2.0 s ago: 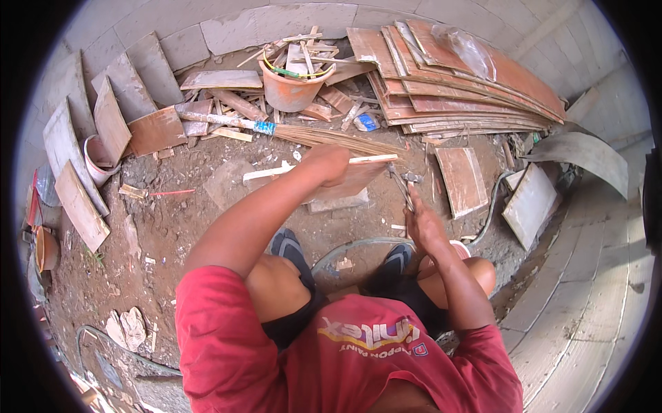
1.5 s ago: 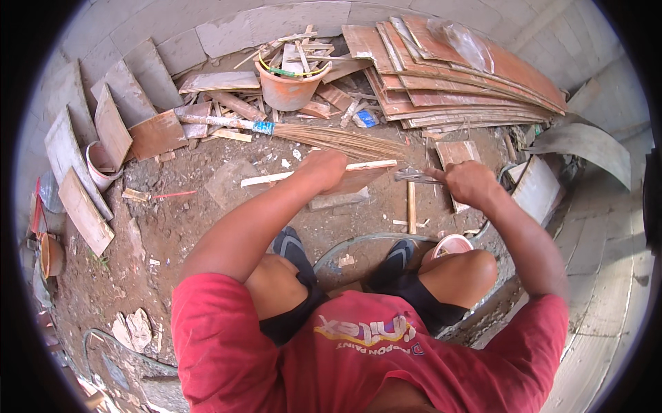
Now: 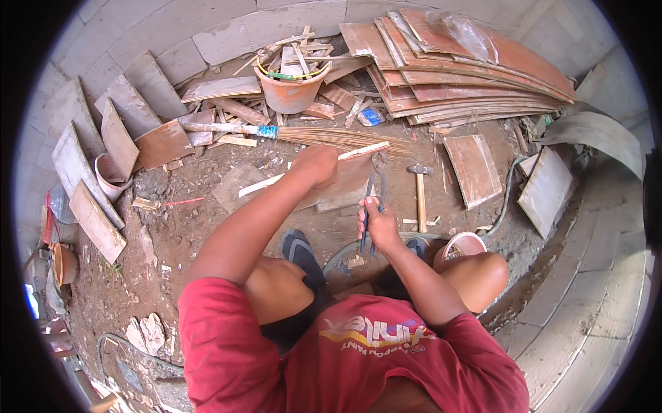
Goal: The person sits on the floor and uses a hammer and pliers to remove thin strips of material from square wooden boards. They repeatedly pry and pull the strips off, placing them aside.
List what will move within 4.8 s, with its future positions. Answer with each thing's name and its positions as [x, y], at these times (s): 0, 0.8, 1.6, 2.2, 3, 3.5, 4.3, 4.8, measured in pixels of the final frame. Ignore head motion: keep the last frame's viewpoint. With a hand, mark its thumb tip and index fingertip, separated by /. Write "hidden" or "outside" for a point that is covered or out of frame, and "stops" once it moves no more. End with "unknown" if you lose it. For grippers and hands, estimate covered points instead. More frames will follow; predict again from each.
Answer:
plywood board: [325, 181] [322, 177] [328, 179] [321, 178] [319, 178] [302, 175] [319, 178] [330, 169]
metal pincer pliers: [373, 196] [398, 222] [405, 175] [396, 179] [400, 183] [501, 186] [463, 267] [502, 205]
left hand: [327, 165]/[333, 161] [322, 166]/[318, 154] [330, 166]/[338, 160] [328, 165]/[331, 155] [320, 157]/[324, 151] [307, 154]/[296, 145] [321, 143]/[314, 149] [334, 143]/[330, 130]
right hand: [366, 198]/[360, 205] [393, 219]/[388, 220] [417, 192]/[411, 174] [400, 199]/[395, 196] [414, 197]/[412, 189] [499, 211]/[496, 208] [472, 285]/[471, 285] [499, 219]/[498, 191]

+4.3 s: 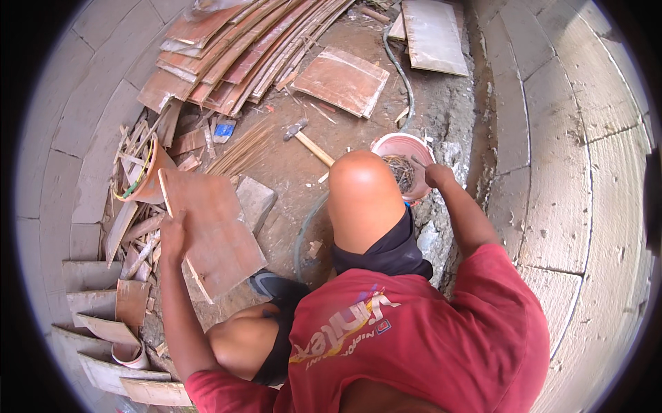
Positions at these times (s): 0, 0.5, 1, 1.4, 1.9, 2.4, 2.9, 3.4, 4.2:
plywood board: [210, 232] [213, 216] [216, 210] [217, 212] [215, 205] [198, 214] [209, 213] [211, 212] [215, 212]
metal pincer pliers: [411, 170] [348, 115] [265, 230] [276, 225] [255, 183] [272, 138] [293, 212] [258, 154] [265, 174]
left hand: [185, 210]/[188, 215] [194, 198]/[187, 188] [197, 187]/[187, 182] [195, 182]/[166, 177] [201, 190]/[185, 184] [187, 203]/[177, 194] [204, 205]/[192, 197] [206, 203]/[195, 197] [209, 203]/[199, 197]
right hand: [432, 178]/[432, 178] [356, 132]/[333, 105] [295, 225]/[255, 223] [297, 243]/[291, 230] [259, 207]/[268, 202] [270, 158]/[271, 151] [322, 201]/[305, 186] [264, 160]/[252, 144] [265, 158]/[259, 139]

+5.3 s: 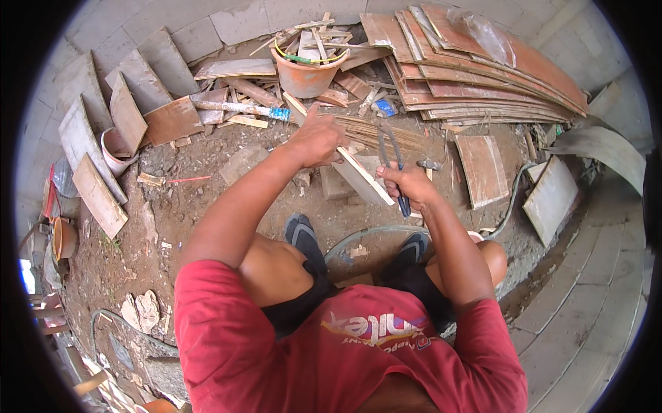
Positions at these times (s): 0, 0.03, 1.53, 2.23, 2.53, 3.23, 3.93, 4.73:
metal pincer pliers: [394, 165] [395, 165] [406, 158] [426, 183] [401, 188] [407, 184] [399, 179] [422, 183]
right hand: [379, 169]/[382, 179] [379, 168]/[383, 178] [391, 163]/[394, 172] [437, 195]/[430, 186] [428, 193]/[408, 177] [422, 187]/[429, 187] [426, 179]/[409, 164] [438, 192]/[444, 195]

